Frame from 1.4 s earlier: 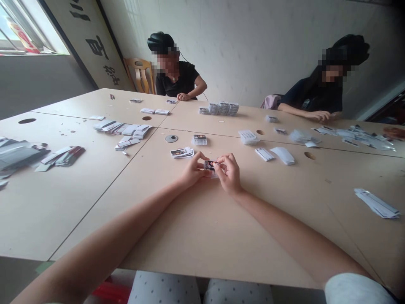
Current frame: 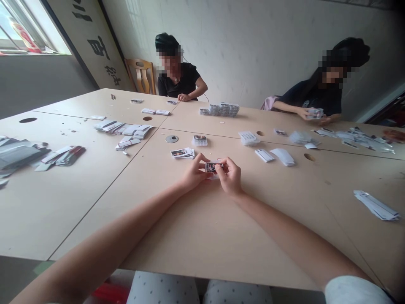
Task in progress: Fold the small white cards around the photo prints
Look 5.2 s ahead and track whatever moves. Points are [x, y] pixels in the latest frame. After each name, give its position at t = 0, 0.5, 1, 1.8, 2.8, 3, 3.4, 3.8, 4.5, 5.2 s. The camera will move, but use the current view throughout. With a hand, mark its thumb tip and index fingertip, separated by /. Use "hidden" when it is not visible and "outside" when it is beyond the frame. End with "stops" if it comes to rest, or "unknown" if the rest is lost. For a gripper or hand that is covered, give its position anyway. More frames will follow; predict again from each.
left hand: [215, 174]/[207, 164] [211, 171]/[207, 162] [207, 163]/[208, 162] [207, 161]/[207, 163] [207, 161]/[207, 163] stops

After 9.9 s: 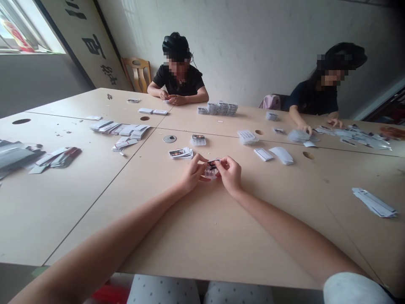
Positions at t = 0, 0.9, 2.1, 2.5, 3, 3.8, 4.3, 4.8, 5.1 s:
clear plastic case with dark photo label: [212, 169] [211, 169] [212, 168] [211, 168] [209, 166] [209, 167] [204, 166] [188, 156] [193, 160]
left hand: [209, 163]/[206, 164] [209, 163]/[207, 164] [207, 161]/[204, 163] [210, 165]/[203, 162] [207, 166]/[201, 160] [206, 164]/[204, 158] [203, 160]/[201, 155] [186, 150]/[186, 144] [191, 153]/[191, 147]
right hand: [217, 161]/[218, 165] [217, 161]/[219, 166] [219, 159]/[218, 161] [217, 161]/[217, 160] [218, 163]/[215, 157] [226, 156]/[223, 155] [210, 162]/[217, 148] [200, 171]/[203, 150] [195, 165]/[198, 144]

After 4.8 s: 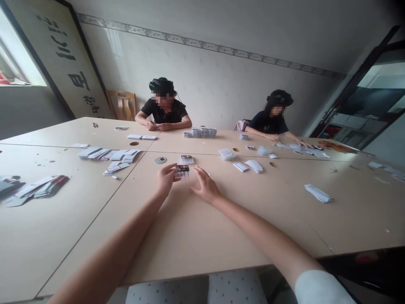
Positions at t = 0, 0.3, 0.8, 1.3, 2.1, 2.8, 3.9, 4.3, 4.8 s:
clear plastic case with dark photo label: [182, 172] [187, 175] [194, 160] [188, 160] stops
clear plastic case with pale inserts: [227, 153] [227, 153] [227, 153] [227, 153] [227, 153] [225, 155] [215, 172] [215, 172] [225, 181]
white card with dark photo print: [174, 170] [174, 170] [174, 170] [174, 170] [171, 172] [173, 169] [188, 176] stops
left hand: [179, 168]/[178, 164] [184, 171]/[183, 167] [172, 167]/[175, 163] [168, 172]/[169, 167] [169, 174]/[167, 169] [169, 169]/[173, 164] [184, 175]/[186, 173] stops
right hand: [192, 187]/[193, 167] [187, 182]/[189, 163] [190, 167]/[197, 152] [187, 168]/[190, 152] [191, 164]/[195, 153] [226, 159]/[225, 155] [218, 156]/[217, 160] [212, 171]/[212, 169] [224, 184]/[222, 177]

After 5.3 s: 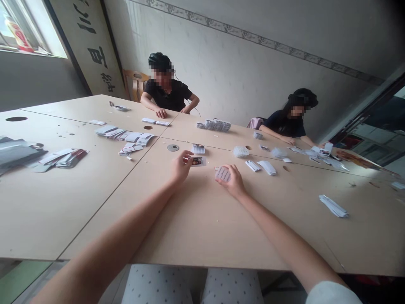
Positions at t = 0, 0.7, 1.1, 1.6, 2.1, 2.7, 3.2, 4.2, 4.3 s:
clear plastic case with pale inserts: [223, 175] [232, 169] [228, 168] [222, 169] [215, 175] stops
white card with dark photo print: [197, 160] [206, 168] [207, 173] [215, 179] stops
left hand: [191, 159]/[193, 157] [201, 165]/[202, 165] [203, 169]/[205, 169] [212, 171]/[211, 163] [216, 170]/[215, 162] [213, 170]/[206, 173] [217, 178]/[219, 175] [211, 180]/[211, 179] [212, 180]/[211, 179]
right hand: [214, 179]/[219, 167] [236, 162]/[235, 161] [225, 171]/[226, 164] [226, 173]/[217, 166] [223, 173]/[221, 167] [217, 180]/[214, 177] [221, 174]/[216, 169] [218, 174]/[218, 174] [218, 174]/[218, 174]

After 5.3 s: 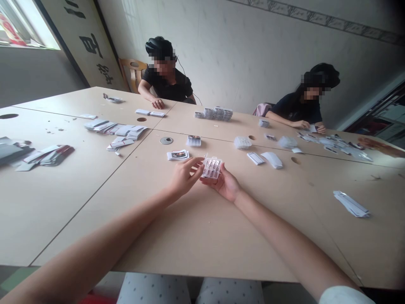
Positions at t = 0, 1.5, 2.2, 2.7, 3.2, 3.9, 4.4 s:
clear plastic case with pale inserts: [211, 168] [209, 166] [207, 171] [235, 161] [229, 158] [215, 163] [213, 163]
left hand: [204, 166]/[206, 161] [194, 162]/[200, 160] [199, 176]/[199, 177] [202, 178]/[207, 169] [199, 177]/[208, 170] [203, 178]/[208, 173] [203, 181]/[207, 174]
right hand: [222, 160]/[206, 164] [216, 165]/[207, 165] [213, 167]/[207, 168] [238, 161]/[236, 160] [229, 163]/[240, 156] [221, 170]/[221, 159] [217, 171]/[213, 169]

